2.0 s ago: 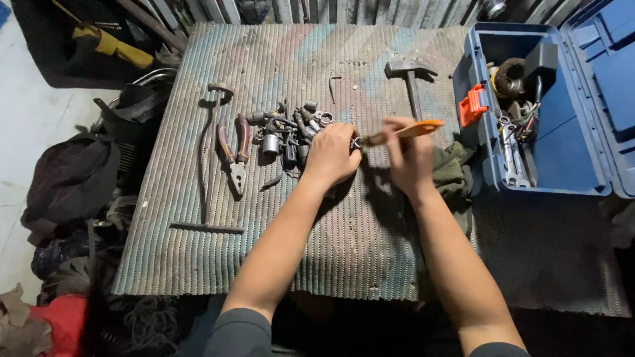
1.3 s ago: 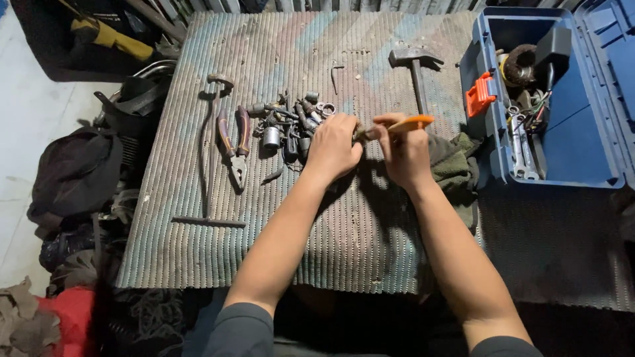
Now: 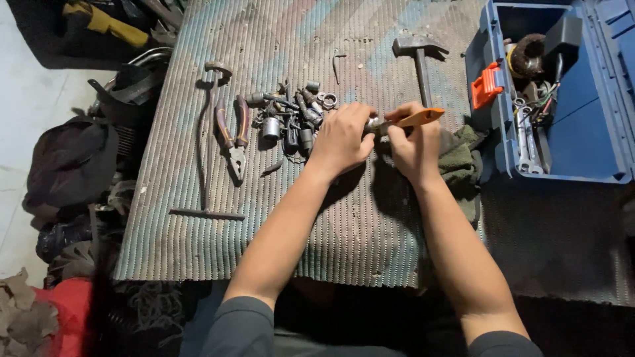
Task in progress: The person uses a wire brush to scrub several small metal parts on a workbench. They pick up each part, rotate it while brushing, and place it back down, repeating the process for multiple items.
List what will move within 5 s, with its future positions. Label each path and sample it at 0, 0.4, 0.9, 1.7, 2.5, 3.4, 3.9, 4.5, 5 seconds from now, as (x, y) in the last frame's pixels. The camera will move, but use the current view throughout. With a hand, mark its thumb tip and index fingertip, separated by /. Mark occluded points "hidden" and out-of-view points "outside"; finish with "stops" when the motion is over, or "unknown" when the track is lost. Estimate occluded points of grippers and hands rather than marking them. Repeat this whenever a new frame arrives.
orange-handled brush: (407, 121) (398, 125) (424, 121) (430, 119) (408, 124) (423, 121) (417, 124) (411, 127) (421, 112)
long silver socket: (372, 124) (364, 122) (369, 124) (365, 106) (362, 113) (355, 103) (342, 106) (355, 123) (354, 109)
left hand: (370, 138)/(372, 118) (362, 134)/(358, 122) (363, 136)/(359, 123) (362, 116)/(358, 107) (364, 123)/(362, 113) (363, 109)/(364, 98) (328, 87)/(353, 108) (357, 106)/(366, 115) (356, 102)/(356, 100)
right hand: (395, 127)/(389, 119) (386, 126)/(381, 123) (412, 119)/(401, 119) (410, 114)/(408, 112) (387, 121)/(386, 117) (402, 115)/(399, 113) (396, 122)/(392, 121) (386, 130)/(380, 121) (403, 103)/(401, 101)

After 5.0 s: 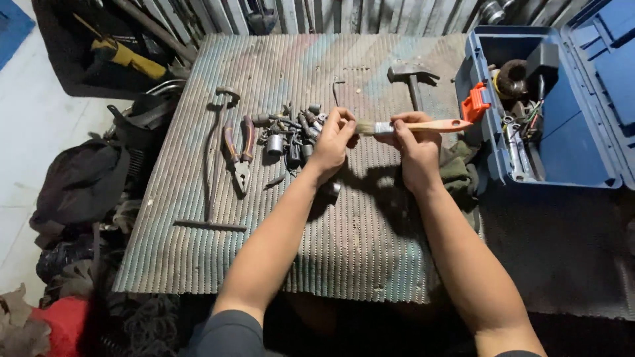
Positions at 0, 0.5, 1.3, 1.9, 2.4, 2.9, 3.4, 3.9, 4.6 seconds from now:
orange-handled brush: (413, 127) (407, 129) (421, 119) (420, 124) (430, 121) (426, 119) (378, 127) stops
long silver socket: (350, 127) (358, 129) (364, 125) (368, 130) (364, 127) (364, 129) (360, 122) (445, 130) hidden
left hand: (352, 120)/(352, 119) (353, 127)/(358, 123) (359, 125)/(361, 119) (366, 132)/(367, 126) (362, 130)/(364, 123) (359, 131)/(362, 126) (370, 132)/(355, 118) (409, 167)/(402, 137) (404, 168)/(394, 159)
right hand: (395, 118)/(393, 117) (387, 128)/(387, 119) (411, 114)/(410, 110) (399, 116)/(398, 113) (413, 110)/(411, 113) (398, 113)/(396, 118) (381, 127)/(394, 106) (444, 138)/(442, 117) (568, 137)/(558, 147)

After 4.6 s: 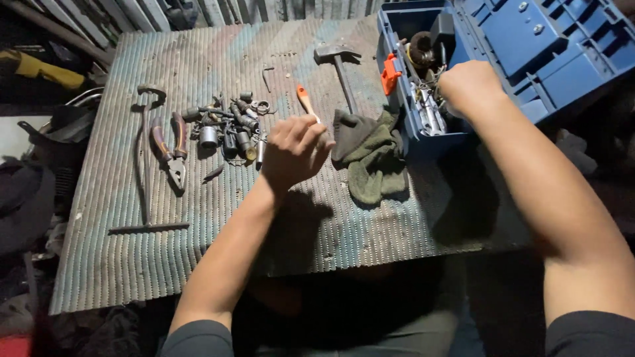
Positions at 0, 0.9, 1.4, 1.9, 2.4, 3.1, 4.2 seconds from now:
orange-handled brush: (310, 109) (310, 109) (310, 109) (308, 107) (307, 77) (315, 78) (313, 83)
short silver socket: hidden hidden (265, 108) (265, 108) (265, 108) (280, 114) (287, 115)
left hand: (331, 139)/(321, 132) (243, 98)/(231, 96) (219, 91)/(205, 89) (264, 109)/(256, 98) (269, 116)/(257, 102) (290, 119)/(272, 110) (291, 125)/(279, 110)
right hand: (471, 94)/(464, 104) (318, 111)/(316, 94) (292, 99)/(293, 92) (306, 109)/(318, 112) (308, 90)/(314, 96) (304, 81)/(308, 79) (301, 92)/(301, 88)

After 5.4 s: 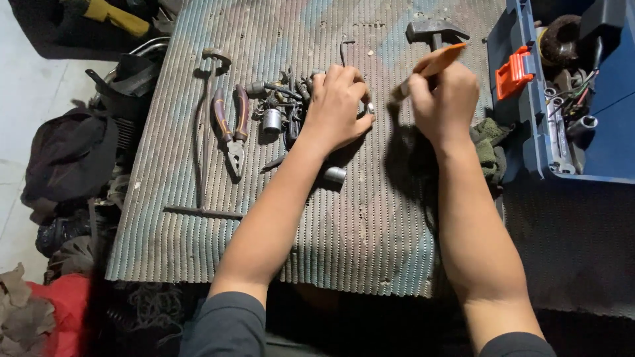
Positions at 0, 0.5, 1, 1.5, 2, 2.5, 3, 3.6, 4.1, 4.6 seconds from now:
orange-handled brush: (429, 69) (417, 77) (412, 78) (384, 102) (392, 93) (395, 96) (415, 84) (410, 85) (423, 74) (416, 77)
left hand: (369, 116)/(363, 101) (374, 116)/(365, 100) (368, 115)/(366, 94) (359, 110)/(362, 84) (356, 107)/(365, 83) (359, 110)/(364, 77) (361, 111)/(364, 77) (364, 111)/(375, 78) stops
right hand: (418, 75)/(415, 74) (411, 84)/(407, 84) (401, 82)/(396, 79) (382, 101)/(379, 102) (389, 105)/(378, 101) (381, 107)/(372, 107) (396, 91)/(385, 92) (386, 95)/(376, 96) (404, 83)/(402, 79) (403, 90)/(391, 79)

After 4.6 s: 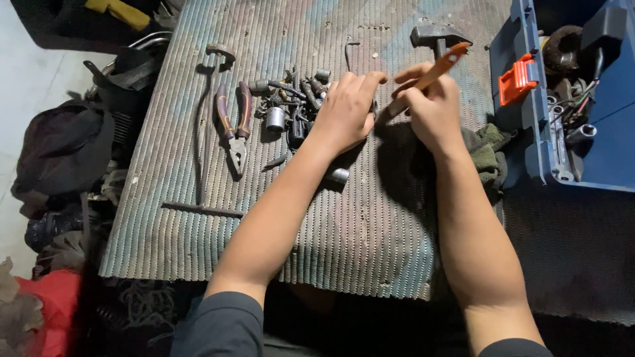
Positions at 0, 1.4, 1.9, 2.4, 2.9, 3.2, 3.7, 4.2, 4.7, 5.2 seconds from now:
orange-handled brush: (424, 82) (400, 93) (385, 112) (408, 86) (402, 88) (408, 81) (410, 82) (409, 83) (470, 64) (442, 72)
short silver socket: (374, 106) (373, 108) (365, 111) (364, 108) (369, 107) (367, 106) (375, 105) (368, 101) (366, 73) (367, 83)
left hand: (366, 113)/(381, 79) (360, 120)/(380, 67) (356, 112)/(374, 67) (361, 118)/(370, 84) (362, 118)/(361, 102) (360, 118)/(361, 96) (361, 112)/(375, 84) (356, 117)/(375, 72) (365, 78)/(372, 71) (368, 74)/(375, 72)
right hand: (410, 94)/(398, 83) (388, 91)/(384, 90) (382, 109)/(371, 112) (387, 102)/(382, 97) (386, 99)/(385, 95) (388, 94)/(392, 95) (386, 93)/(384, 86) (377, 92)/(376, 87) (448, 55)/(449, 50) (416, 70)/(418, 59)

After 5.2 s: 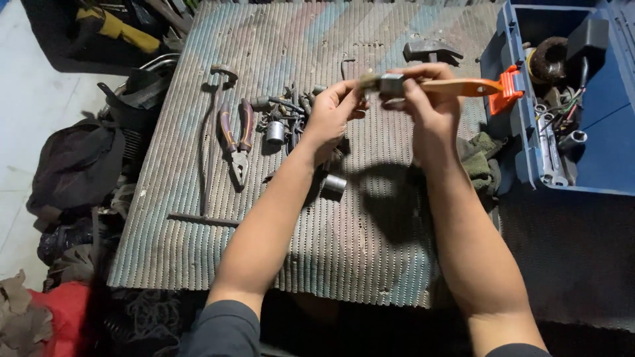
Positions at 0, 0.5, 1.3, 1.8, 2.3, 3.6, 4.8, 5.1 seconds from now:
orange-handled brush: (431, 86) (435, 86) (450, 80) (424, 85) (419, 95) (407, 107) (412, 109) (434, 97)
left hand: (363, 89)/(370, 87) (352, 83)/(362, 81) (367, 96)/(371, 86) (365, 101)/(373, 93) (355, 84)/(369, 96) (359, 91)/(365, 100) (359, 82)/(368, 98) (350, 77)/(368, 100)
right hand: (405, 85)/(407, 74) (411, 84)/(410, 82) (426, 73)/(428, 73) (393, 87)/(394, 83) (397, 77)/(393, 77) (393, 102)/(378, 99) (383, 104)/(374, 95) (407, 90)/(400, 79)

